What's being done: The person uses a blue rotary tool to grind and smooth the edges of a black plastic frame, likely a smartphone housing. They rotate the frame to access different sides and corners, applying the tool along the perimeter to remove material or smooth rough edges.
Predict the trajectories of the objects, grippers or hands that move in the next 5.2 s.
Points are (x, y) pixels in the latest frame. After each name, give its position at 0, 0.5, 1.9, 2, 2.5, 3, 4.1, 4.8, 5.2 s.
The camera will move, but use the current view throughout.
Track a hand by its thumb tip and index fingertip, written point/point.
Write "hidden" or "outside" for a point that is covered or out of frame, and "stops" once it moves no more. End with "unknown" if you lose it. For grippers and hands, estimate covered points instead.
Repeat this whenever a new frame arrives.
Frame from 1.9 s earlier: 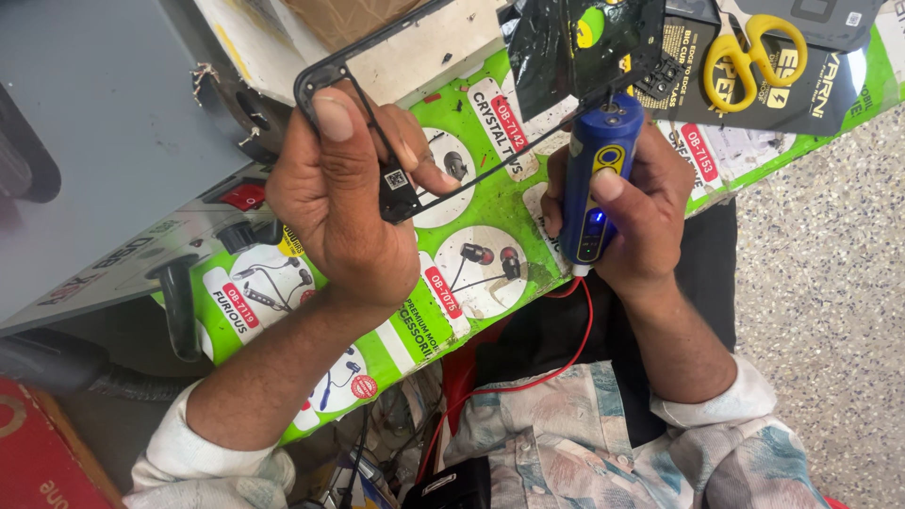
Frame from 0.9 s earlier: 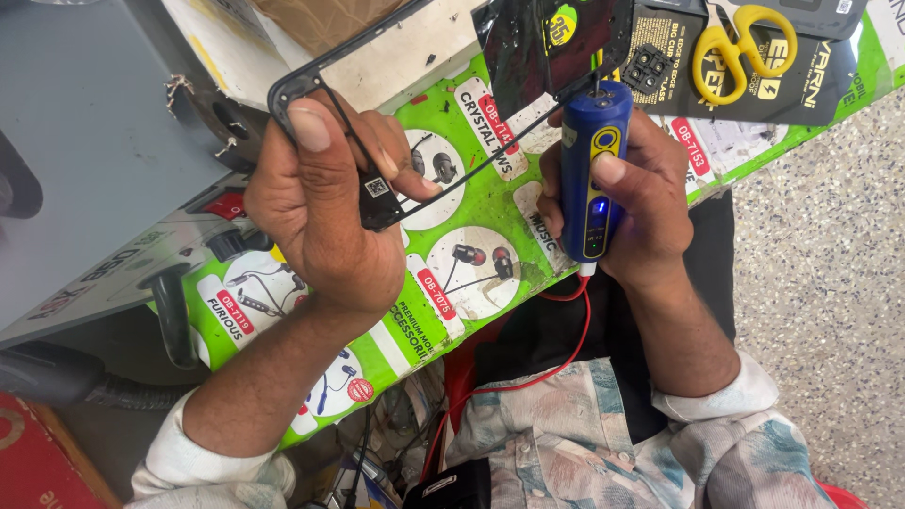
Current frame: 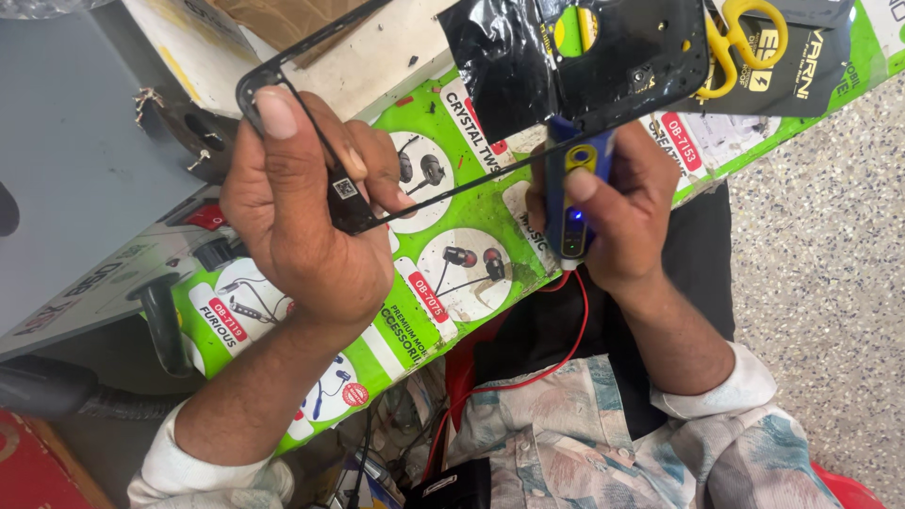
black plastic phone frame: (474, 79) (474, 74) outside outside outside outside outside outside (508, 13)
blue rotary tool: (577, 184) (587, 182) (528, 211) (530, 214) (522, 222) (522, 221) (525, 215) (534, 207) (534, 201)
left hand: (270, 119)/(344, 175) (295, 98)/(353, 156) (441, 99)/(449, 104) (451, 112)/(455, 112) (454, 124)/(444, 119) (467, 141)/(459, 138) (460, 128)/(455, 137) (458, 118)/(453, 134) (437, 125)/(437, 145)
right hand: (574, 182)/(557, 144) (597, 198)/(563, 146) (513, 239)/(512, 149) (512, 245)/(509, 160) (510, 255)/(508, 172) (511, 252)/(510, 184) (510, 244)/(506, 170) (517, 234)/(518, 148) (519, 227)/(519, 148)

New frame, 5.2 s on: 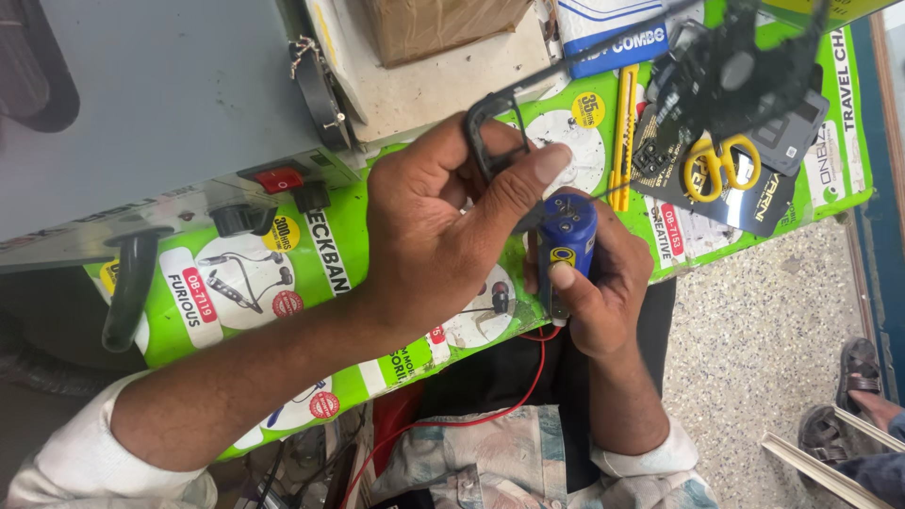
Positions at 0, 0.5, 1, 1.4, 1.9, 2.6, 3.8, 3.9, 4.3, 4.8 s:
black plastic phone frame: (643, 102) (633, 98) (619, 98) (606, 82) (603, 91) (597, 95) (623, 119) stops
blue rotary tool: (564, 252) (547, 258) (550, 256) (560, 253) (568, 257) (575, 252) (546, 268) (546, 268) (563, 261) (547, 269)
left hand: (549, 168)/(531, 184) (556, 178)/(521, 189) (554, 175)/(521, 181) (545, 159)/(506, 173) (543, 162)/(507, 175) (540, 159)/(514, 176) (557, 188)/(530, 188) stops
right hand: (556, 272)/(550, 203) (533, 278)/(536, 215) (543, 277)/(537, 210) (563, 265)/(538, 223) (579, 267)/(544, 228) (591, 263)/(548, 223) (547, 282)/(516, 248) (548, 282)/(516, 248) (571, 272)/(532, 240) (550, 283)/(517, 252)

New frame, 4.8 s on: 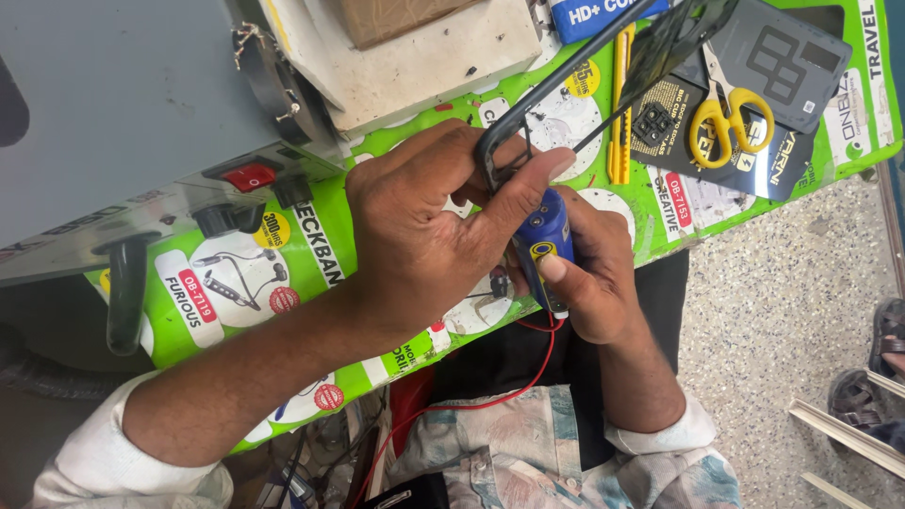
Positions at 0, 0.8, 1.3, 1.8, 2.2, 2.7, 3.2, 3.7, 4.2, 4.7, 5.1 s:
black plastic phone frame: (611, 76) (606, 82) (604, 85) (609, 86) (598, 81) (610, 89) (580, 94) (573, 96) (566, 93) (567, 113) (582, 128)
blue rotary tool: (546, 247) (548, 248) (547, 246) (571, 235) (558, 236) (590, 226) (597, 225) (592, 227) (596, 222) (588, 223) (575, 222)
left hand: (551, 164)/(522, 166) (539, 153)/(516, 174) (521, 145)/(510, 146) (515, 126)/(508, 158) (506, 119)/(500, 160) (515, 134)/(490, 175) (467, 100)/(479, 153) (461, 100)/(470, 155) (455, 98)/(462, 151) (447, 125)/(453, 171) (478, 196)/(449, 206)
right hand: (547, 262)/(515, 231) (552, 263)/(524, 231) (548, 265)/(525, 233) (581, 245)/(548, 208) (560, 248)/(535, 215) (607, 232)/(569, 192) (614, 234)/(575, 195) (604, 234)/(572, 194) (608, 229)/(575, 189) (599, 225)/(570, 195) (576, 218)/(552, 187)

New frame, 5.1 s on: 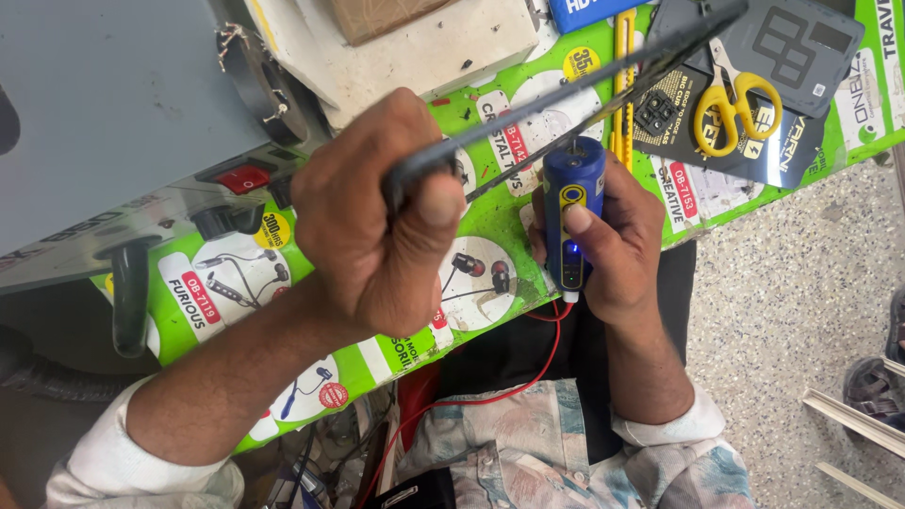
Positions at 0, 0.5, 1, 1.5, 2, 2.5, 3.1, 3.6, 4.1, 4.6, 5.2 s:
black plastic phone frame: (566, 113) (582, 146) (568, 115) (570, 189) (545, 111) (532, 99) (527, 99) (564, 124) (583, 143) (531, 100) (536, 92)
left hand: (458, 187)/(435, 199) (438, 200)/(417, 199) (457, 195)/(427, 193) (532, 301)/(467, 270) (429, 178)/(411, 181) (394, 123)/(405, 158) (395, 131)/(413, 159) (454, 193)/(438, 194) (505, 229)/(471, 223) (407, 99)/(424, 151) (396, 90)/(429, 147)
right hand: (572, 208)/(549, 177) (602, 204)/(565, 173) (581, 227)/(550, 194) (571, 218)/(546, 204) (560, 215)/(539, 182) (585, 228)/(553, 191) (576, 228)/(544, 191) (570, 224)/(541, 185) (572, 211)/(542, 183) (580, 217)/(554, 178) (596, 220)/(560, 185)

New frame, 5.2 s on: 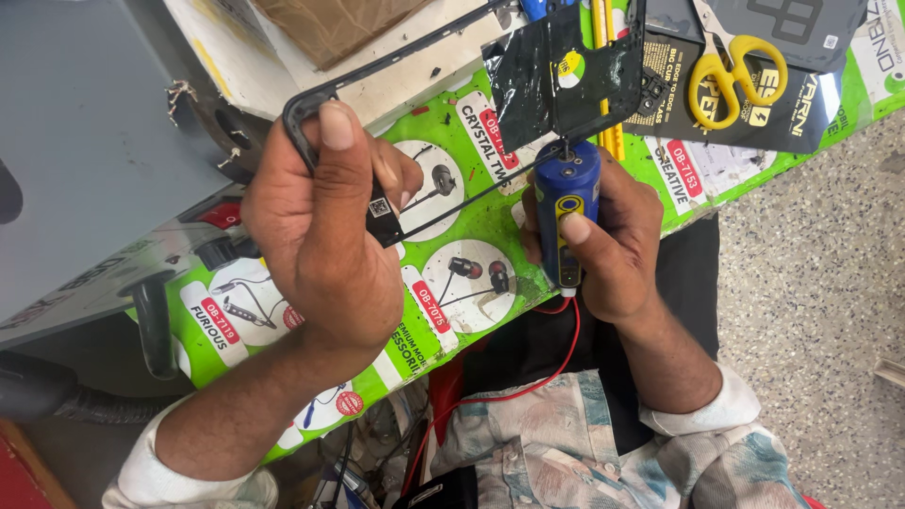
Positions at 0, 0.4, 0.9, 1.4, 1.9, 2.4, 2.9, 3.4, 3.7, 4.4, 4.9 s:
left hand: (328, 122)/(377, 170) (330, 121)/(379, 163) (342, 125)/(386, 173) (337, 121)/(381, 169) (340, 125)/(386, 176) (351, 149)/(383, 182) (345, 130)/(381, 172) (342, 126)/(373, 161) (340, 129)/(372, 170) (344, 131)/(378, 171) (341, 124)/(376, 168)
right hand: (569, 222)/(540, 186) (580, 223)/(546, 188) (587, 223)/(548, 185) (589, 224)/(547, 185) (589, 223)/(548, 187) (598, 228)/(548, 194) (596, 227)/(548, 193) (613, 226)/(553, 193) (607, 226)/(549, 200) (610, 228)/(546, 198) (611, 233)/(544, 200)

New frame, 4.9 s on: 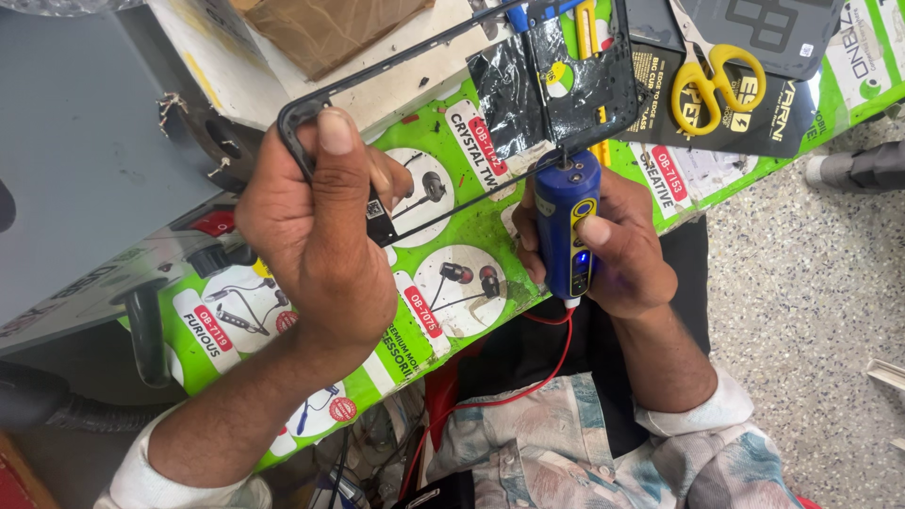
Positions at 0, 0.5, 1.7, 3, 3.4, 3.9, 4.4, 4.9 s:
black plastic phone frame: (464, 105) (468, 103) (477, 114) (476, 112) (476, 109) (477, 106) (521, 96) (528, 91)
blue rotary tool: (568, 223) (582, 217) (567, 222) (569, 223) (571, 223) (613, 203) (669, 185) (672, 194)
left hand: (335, 129)/(370, 171) (338, 134)/(374, 176) (344, 146)/(378, 185) (343, 135)/(377, 182) (345, 135)/(377, 179) (335, 136)/(373, 172) (408, 125)/(379, 93) (502, 226)/(531, 189)
right hand: (599, 231)/(536, 201) (615, 219)/(545, 191) (592, 231)/(540, 205) (598, 235)/(540, 213) (604, 233)/(540, 205) (669, 201)/(586, 172) (620, 168)/(667, 144) (618, 174)/(671, 153)

